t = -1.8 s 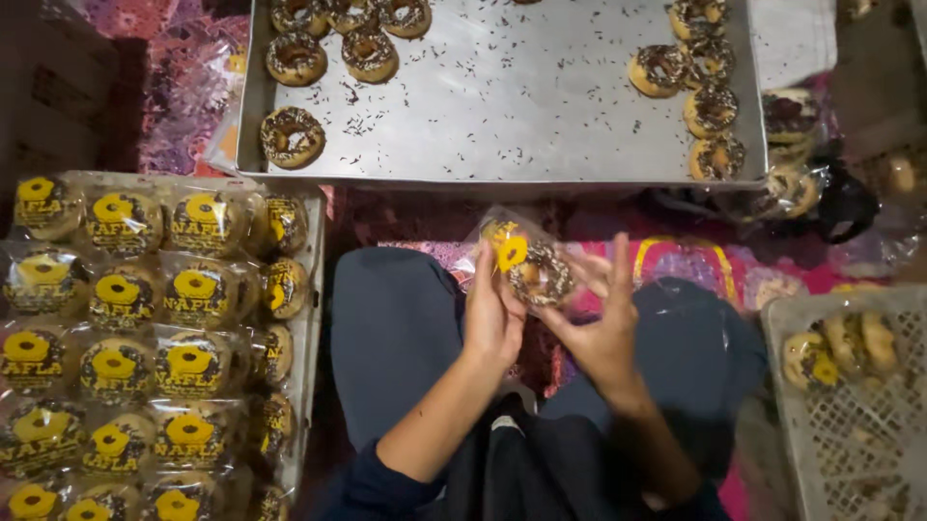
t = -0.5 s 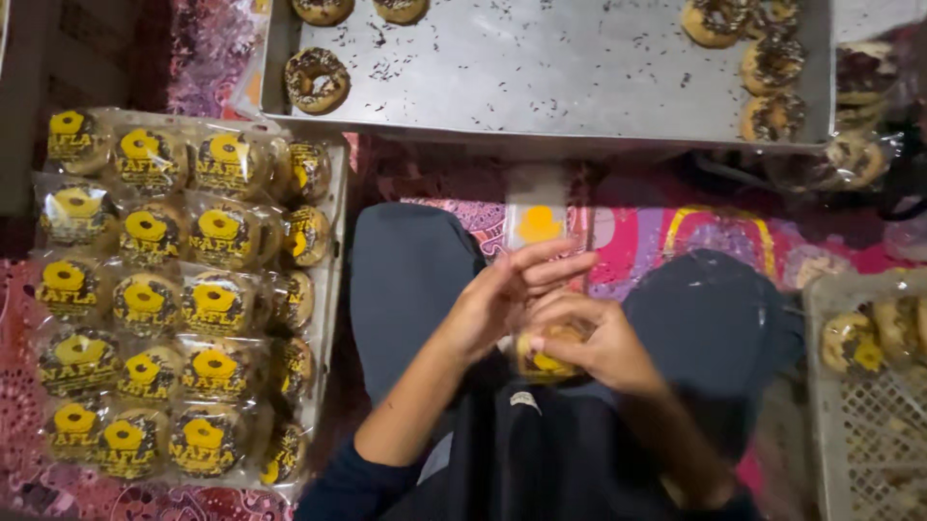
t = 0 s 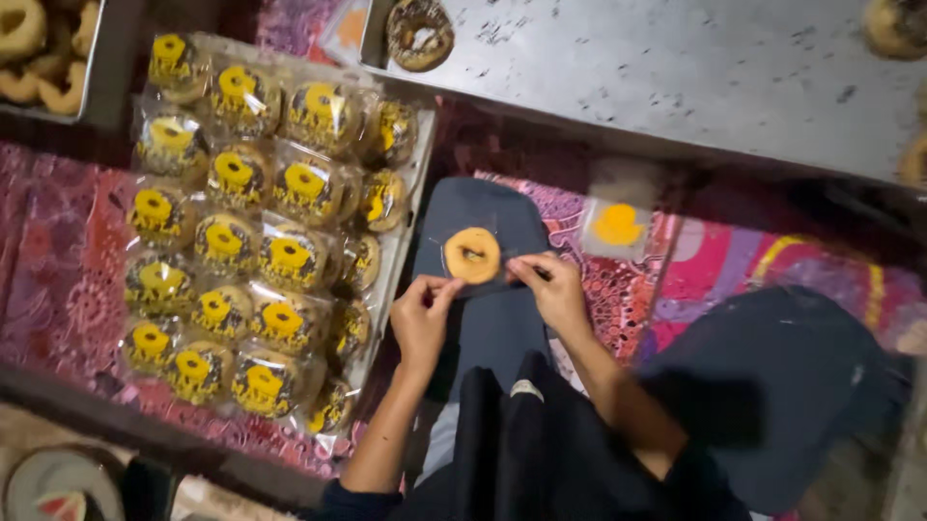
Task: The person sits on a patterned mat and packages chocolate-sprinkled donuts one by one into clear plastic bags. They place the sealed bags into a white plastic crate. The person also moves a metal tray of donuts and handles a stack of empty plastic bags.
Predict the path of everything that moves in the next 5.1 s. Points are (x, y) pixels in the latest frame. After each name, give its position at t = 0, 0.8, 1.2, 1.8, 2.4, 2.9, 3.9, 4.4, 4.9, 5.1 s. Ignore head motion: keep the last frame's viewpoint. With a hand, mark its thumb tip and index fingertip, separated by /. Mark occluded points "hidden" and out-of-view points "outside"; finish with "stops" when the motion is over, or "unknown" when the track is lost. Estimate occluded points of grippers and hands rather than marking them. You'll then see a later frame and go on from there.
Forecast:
chocolate-sprinkled donut: (472, 255) (727, 210) (727, 210) (727, 210) (727, 210) (727, 210) (727, 210) (727, 210) hidden hidden
chocolate-sprinkled donut: (419, 33) (419, 33) (419, 33) (451, 14) (608, 178) (669, 299) (498, 208) (615, 236) (728, 212) (728, 212)
clear bag with yellow logo: (472, 258) (727, 210) (727, 210) (727, 210) (727, 210) (727, 210) (727, 210) (727, 210) hidden hidden
clear bag with yellow logo: (617, 223) (639, 188) (623, 155) (371, 73) (605, 173) (692, 308) (497, 216) (616, 236) (728, 212) (728, 212)
left hand: (460, 275)/(452, 277) (617, 216)/(604, 179) (604, 180)/(564, 138) (351, 94)/(385, 63) (588, 167)/(583, 138) (656, 252)/(677, 241) (484, 260)/(477, 255) (550, 278)/(538, 236) (604, 223)/(583, 179) (601, 222)/(582, 177)
right hand: (515, 260)/(513, 263) (621, 163)/(628, 150) (631, 186)/(639, 153) (456, 66)/outside (634, 231)/(755, 144) (718, 269)/(726, 245) (548, 243)/(542, 239) (633, 232)/(639, 217) (601, 176)/(602, 155) (598, 163)/(602, 142)

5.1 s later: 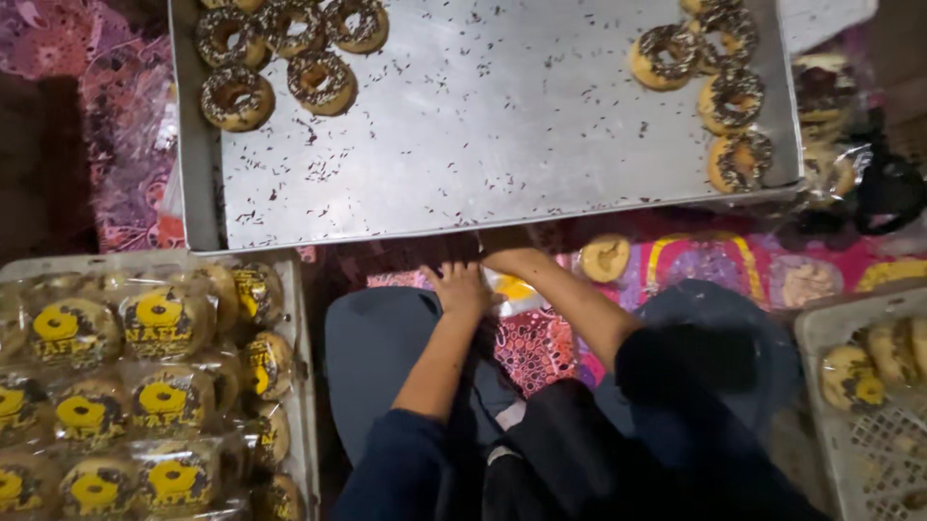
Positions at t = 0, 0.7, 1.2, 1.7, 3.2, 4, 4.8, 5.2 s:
chocolate-sprinkled donut: (731, 100) (731, 100) (717, 93) (534, 339) (555, 491) (560, 283) hidden hidden
clear bag with yellow logo: (513, 287) (505, 280) (427, 296) (476, 357) outside (562, 298) hidden hidden
left hand: (503, 299)/(472, 263) (498, 274)/(462, 247) (406, 268)/(433, 249) (448, 292)/(481, 268) (528, 443)/(547, 427) (532, 295)/(528, 284) (549, 373)/(546, 333) (486, 291)/(465, 268)
right hand: (480, 247)/(476, 227) (498, 262)/(499, 259) (682, 108)/(781, 55) (538, 377)/(591, 310) (555, 451)/(542, 419) (567, 286)/(571, 277) unknown

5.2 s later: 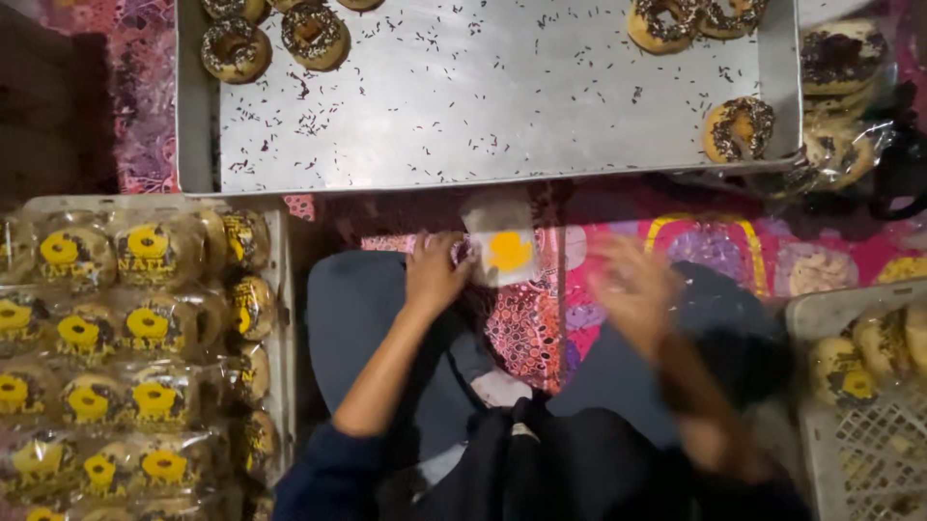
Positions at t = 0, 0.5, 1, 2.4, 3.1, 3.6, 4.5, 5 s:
chocolate-sprinkled donut: (662, 22) (662, 22) (662, 22) (505, 394) (498, 437) (390, 340) (598, 259) (598, 259)
chocolate-sprinkled donut: (739, 129) (739, 129) (739, 129) (739, 129) (739, 129) (739, 129) (739, 129) (712, 163)
clear bag with yellow logo: (505, 250) (513, 258) (419, 250) (511, 363) (505, 428) (395, 339) (598, 259) (598, 259)
clear bag with yellow logo: hidden hidden (504, 262) (504, 262) (504, 262) (504, 262) (508, 257) (423, 258)
left hand: (474, 263)/(457, 239) (493, 267)/(469, 229) (390, 222)/(424, 217) (486, 353)/(510, 339) (457, 398)/(479, 385) (367, 376)/(360, 367) (494, 262)/(478, 228) (406, 241)/(429, 231)
right hand: (627, 260)/(629, 242) (495, 219)/(496, 205) (620, 172)/(632, 105) (531, 375)/(516, 352) (503, 401)/(486, 388) (420, 340)/(424, 336) (485, 228)/(493, 216) (703, 169)/(735, 161)

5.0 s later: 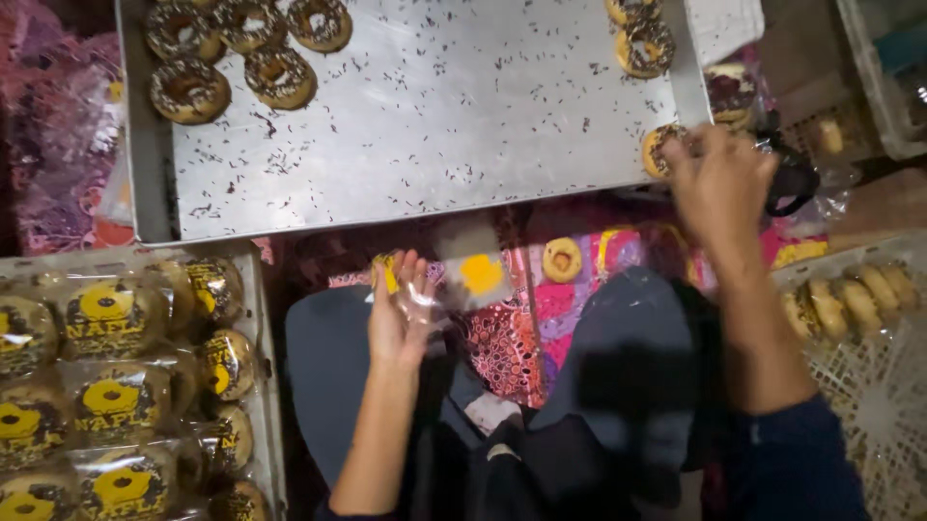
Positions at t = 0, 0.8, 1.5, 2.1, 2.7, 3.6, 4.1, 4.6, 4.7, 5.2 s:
chocolate-sprinkled donut: (668, 151) (517, 64) (446, 323) (553, 497) (499, 467) (575, 258) (578, 267) stops
chocolate-sprinkled donut: (280, 77) (280, 77) (280, 77) (280, 77) (280, 77) (280, 77) (280, 77) (280, 77) (280, 77) (441, 285)
clear bag with yellow logo: (401, 284) (360, 300) (442, 331) (557, 506) (499, 476) (575, 258) (578, 267) stops
clear bag with yellow logo: (479, 272) (479, 272) (479, 272) (479, 272) (479, 272) (479, 272) (498, 292) (259, 309) (264, 294) (414, 275)
left hand: (383, 268)/(404, 255) (342, 290)/(365, 267) (460, 314)/(458, 295) (530, 447)/(540, 434) (458, 413)/(476, 389) (477, 302)/(448, 274) (484, 301)/(459, 271) (224, 290)/(253, 268) (219, 271)/(246, 249) (366, 269)/(385, 241)
right hand: (657, 159)/(681, 149) (491, 97)/(564, 5) (496, 385)/(531, 299) (590, 414)/(595, 394) (507, 401)/(490, 386) (575, 255)/(594, 241) (462, 270)/(458, 250) (344, 212)/(330, 137) (295, 135)/(293, 21) (448, 323)/(499, 233)

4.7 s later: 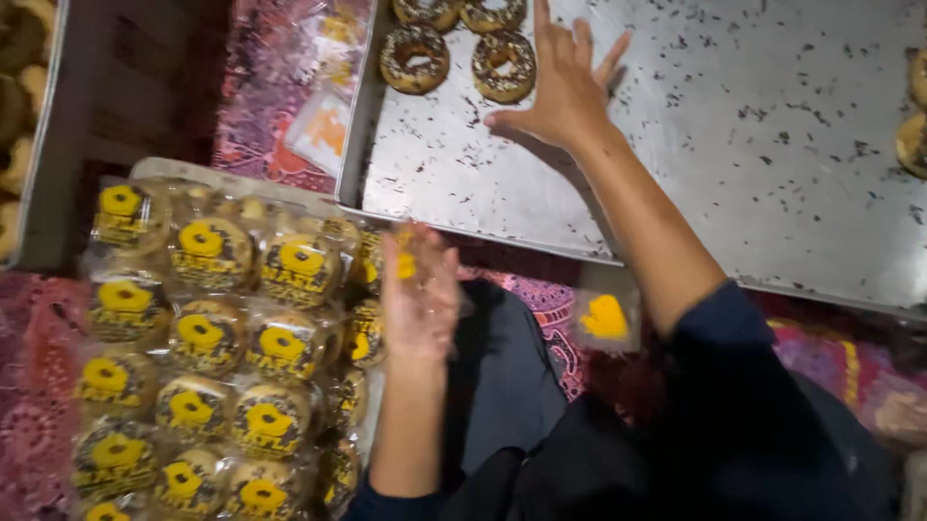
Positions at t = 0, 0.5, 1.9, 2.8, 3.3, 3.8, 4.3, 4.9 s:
chocolate-sprinkled donut: (504, 67) (591, 328) (655, 500) (502, 381) (575, 377) (694, 322) outside hidden
clear bag with yellow logo: (413, 272) (584, 326) outside (507, 400) (584, 390) (718, 336) outside hidden
left hand: (385, 240)/(414, 226) (536, 296)/(559, 270) (679, 495)/(688, 503) (484, 451)/(476, 447) (556, 406)/(552, 385) (683, 330)/(687, 320) (624, 431)/(632, 399) (548, 393)/(559, 376)
right hand: (494, 124)/(546, 5) (599, 380)/(717, 325) (702, 514)/(706, 492) (545, 427)/(541, 419) (596, 386)/(594, 361) (708, 338)/(708, 316) outside outside

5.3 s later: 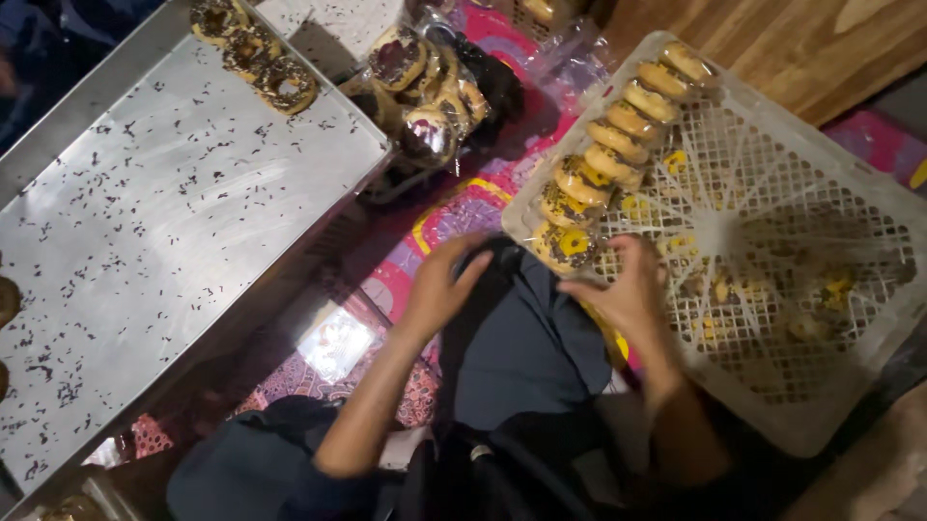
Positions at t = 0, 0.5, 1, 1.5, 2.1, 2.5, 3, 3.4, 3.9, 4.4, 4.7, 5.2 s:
chocolate-sprinkled donut: outside outside outside outside outside outside outside outside outside (61, 381) (199, 408) (319, 454)
chocolate-sprinkled donut: outside outside outside outside outside outside outside outside (102, 292) (139, 306) stops
chocolate-sprinkled donut: outside outside outside outside outside outside outside outside (36, 337) (79, 348) stops
clear bag with yellow logo: (333, 342) (333, 342) (333, 342) (333, 342) (356, 392) (333, 404) (264, 474) (256, 490) (274, 478) (260, 470) (236, 461) (272, 467)
left hand: (488, 265)/(480, 239) (554, 219)/(546, 183) (374, 380)/(373, 365) (280, 427)/(262, 406) (340, 410)/(295, 387) (302, 430)/(293, 423) (219, 498)/(239, 470) (221, 485)/(242, 475) (233, 471)/(257, 459) (217, 474)/(237, 459) (191, 485)/(206, 452) (252, 485)/(228, 466)
right hand: (573, 276)/(622, 237) (554, 254)/(607, 230) (603, 231)/(657, 204) (493, 261)/(496, 240) (311, 401)/(312, 384) (310, 411)/(305, 401) outside outside (7, 393)/outside (57, 439)/outside (206, 463)/(120, 387) (309, 516)/(258, 447)

